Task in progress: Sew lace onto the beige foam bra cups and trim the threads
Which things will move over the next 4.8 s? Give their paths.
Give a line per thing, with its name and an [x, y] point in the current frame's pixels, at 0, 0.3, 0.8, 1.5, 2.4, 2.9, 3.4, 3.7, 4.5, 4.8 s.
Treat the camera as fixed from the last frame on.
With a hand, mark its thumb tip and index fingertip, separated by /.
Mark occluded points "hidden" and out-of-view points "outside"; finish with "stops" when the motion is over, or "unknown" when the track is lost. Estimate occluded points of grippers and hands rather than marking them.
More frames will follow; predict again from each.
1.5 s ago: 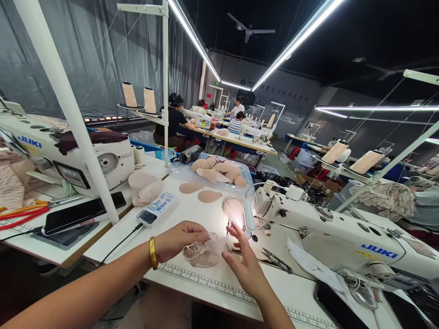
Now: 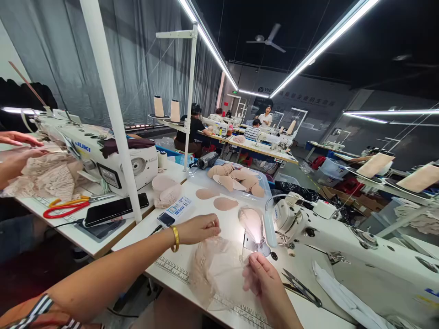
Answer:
beige lace and mesh piece: [216, 271] [223, 273] [219, 272] [237, 248] [235, 245] [234, 243] [244, 241] [252, 251] [228, 233] [224, 258]
beige foam bra cup: [206, 193] [213, 193] [236, 248] [248, 230] [257, 238] [257, 236] [260, 242] [259, 241] [256, 244] [243, 263]
left hand: [223, 228]/[218, 228] [219, 197]/[218, 192] [235, 241]/[230, 243] [232, 236]/[230, 239] [244, 252]/[245, 257] [248, 253]/[249, 257] [256, 249]/[253, 252] [254, 247]/[252, 249] [248, 264]/[258, 263] [236, 254]/[238, 256]
right hand: [251, 254]/[248, 268] [254, 251]/[251, 260] [264, 247]/[252, 256] [261, 256]/[250, 253] [273, 261]/[259, 259] [273, 262]/[260, 258] [273, 257]/[267, 261] [273, 256]/[266, 260] [257, 249]/[256, 240] [243, 280]/[254, 258]

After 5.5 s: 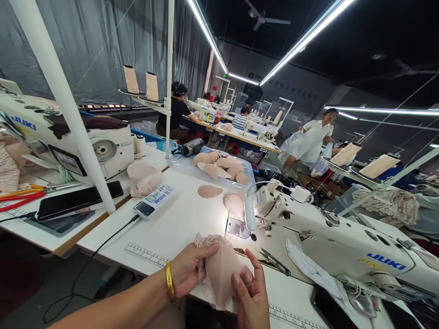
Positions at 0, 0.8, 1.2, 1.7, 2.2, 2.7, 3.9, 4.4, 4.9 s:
beige lace and mesh piece: [216, 267] [232, 284] [228, 265] [232, 263] [232, 259] [235, 251] [241, 244] [243, 242] [239, 236]
beige foam bra cup: [222, 272] [239, 276] [236, 250] [238, 246] [237, 243] [239, 238] [239, 231] [239, 228] [239, 231]
left hand: [222, 242]/[224, 243] [224, 276]/[228, 278] [221, 244]/[226, 253] [226, 246]/[229, 252] [227, 241]/[227, 247] [223, 233]/[224, 238] [241, 233]/[238, 238] [241, 234]/[240, 237] [228, 245]/[233, 244]
right hand: [238, 271]/[247, 251] [242, 253]/[241, 249] [250, 240]/[241, 240] [254, 238]/[243, 238] [256, 240]/[243, 235] [252, 244]/[242, 246] [259, 241]/[251, 240] [261, 236]/[253, 232] [254, 241]/[243, 237]

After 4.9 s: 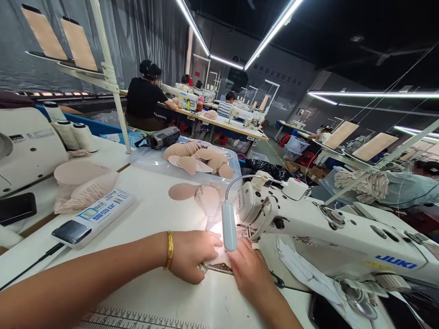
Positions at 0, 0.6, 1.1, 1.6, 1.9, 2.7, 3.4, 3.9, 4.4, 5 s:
beige lace and mesh piece: [219, 251] [222, 252] [223, 251] [226, 253] [227, 253] [220, 242] [214, 222] [177, 226] [182, 228] [159, 206]
beige foam bra cup: [219, 245] [222, 252] [224, 252] [226, 254] [227, 254] [222, 246] [216, 223] [202, 223] [203, 226] [161, 198]
lace-covered beige bra cup: [208, 198] [208, 198] [208, 198] [208, 198] [208, 198] [208, 198] [208, 198] [208, 198] [208, 198] [159, 224]
left hand: [203, 268]/[209, 267] [206, 243]/[208, 253] [215, 244]/[217, 250] [209, 243]/[210, 252] [214, 244]/[212, 253] [211, 252]/[209, 261] [210, 215]/[212, 220] [214, 243]/[209, 249] [223, 243]/[217, 243] [167, 179]/[164, 174]
right hand: [238, 254]/[224, 251] [243, 253]/[226, 241] [243, 250]/[230, 237] [246, 244]/[237, 240] [246, 244]/[237, 241] [239, 256]/[232, 266] [236, 252]/[230, 257] [236, 251]/[229, 253] [236, 251]/[227, 249] [227, 281]/[217, 276]

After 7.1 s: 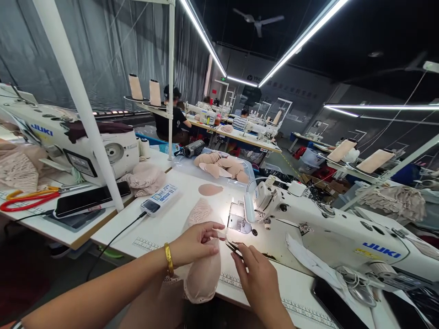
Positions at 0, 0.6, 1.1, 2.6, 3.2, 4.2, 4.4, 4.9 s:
beige lace and mesh piece: [202, 277] [203, 271] [215, 266] outside outside [206, 326] [207, 327] outside
beige foam bra cup: [204, 272] [204, 268] [194, 284] outside outside [199, 320] [200, 321] [198, 317]
lace-covered beige bra cup: [200, 216] [215, 228] stops
black thread snips: [235, 250] [246, 259] [260, 309] hidden outside [215, 316] [212, 313] [232, 322]
left hand: [220, 255]/[226, 230] [218, 248]/[220, 223] [190, 278]/[188, 293] outside [208, 318]/[210, 322] [204, 314]/[209, 323] [203, 318]/[210, 328] [207, 299]/[206, 315]
right hand: [237, 254]/[235, 251] [230, 256]/[231, 252] [242, 293]/[231, 282] unknown

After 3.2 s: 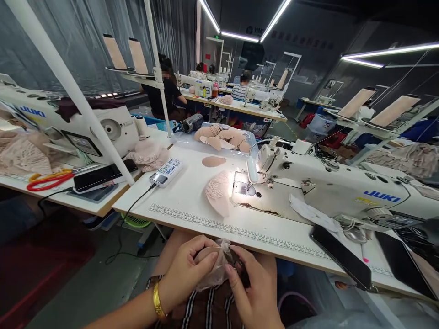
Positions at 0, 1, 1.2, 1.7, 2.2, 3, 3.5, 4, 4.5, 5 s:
beige foam bra cup: [211, 260] [210, 254] [212, 256] [210, 253] [210, 249] [210, 251] [209, 249] [210, 253] [208, 246] [208, 245]
black thread snips: [239, 268] [224, 252] [222, 250] [239, 256] [229, 249] [224, 243] [231, 246] [242, 244] [236, 255] [237, 251]
left hand: [218, 252]/[220, 256] [215, 251]/[219, 256] [214, 253]/[221, 260] [216, 240]/[216, 251] [215, 238]/[215, 248] [217, 246]/[217, 254] [215, 239]/[212, 250] [219, 252]/[218, 257] [216, 238]/[211, 249] [214, 238]/[216, 244]
right hand: [234, 267]/[232, 248] [229, 258]/[225, 244] [229, 258]/[221, 243] [228, 252]/[228, 260] [228, 251]/[225, 239] [231, 250]/[224, 238] [233, 249]/[227, 249] [227, 248]/[233, 254] [227, 248]/[232, 245] [227, 245]/[225, 246]

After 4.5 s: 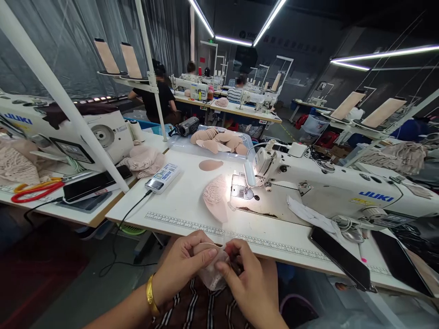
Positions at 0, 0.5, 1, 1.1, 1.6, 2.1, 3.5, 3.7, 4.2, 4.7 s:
beige lace and mesh piece: [214, 272] [212, 270] [218, 269] [208, 272] [187, 297] [171, 306] [224, 276] [224, 276] [221, 265] [214, 241]
beige foam bra cup: [209, 255] [208, 254] [217, 264] [223, 279] [220, 294] [205, 302] [219, 312] [216, 307] [220, 296] [224, 295]
black thread snips: [237, 263] [238, 259] [242, 243] [245, 245] [251, 254] [249, 273] [252, 295] [251, 300] [256, 284] [264, 283]
left hand: [216, 247]/[211, 258] [214, 247]/[216, 252] [212, 250]/[218, 262] [209, 250]/[214, 253] [219, 269]/[214, 266] [217, 278]/[208, 275] [221, 276]/[212, 275] [217, 266]/[207, 267] [219, 259]/[211, 262] [230, 265]/[219, 257]
right hand: [228, 256]/[232, 253] [228, 253]/[226, 255] [234, 245]/[229, 248] [236, 247]/[231, 254] [242, 257]/[239, 268] [237, 273]/[237, 290] [233, 290]/[243, 309] [233, 294]/[242, 313] [245, 275]/[247, 295] [244, 274]/[252, 296]

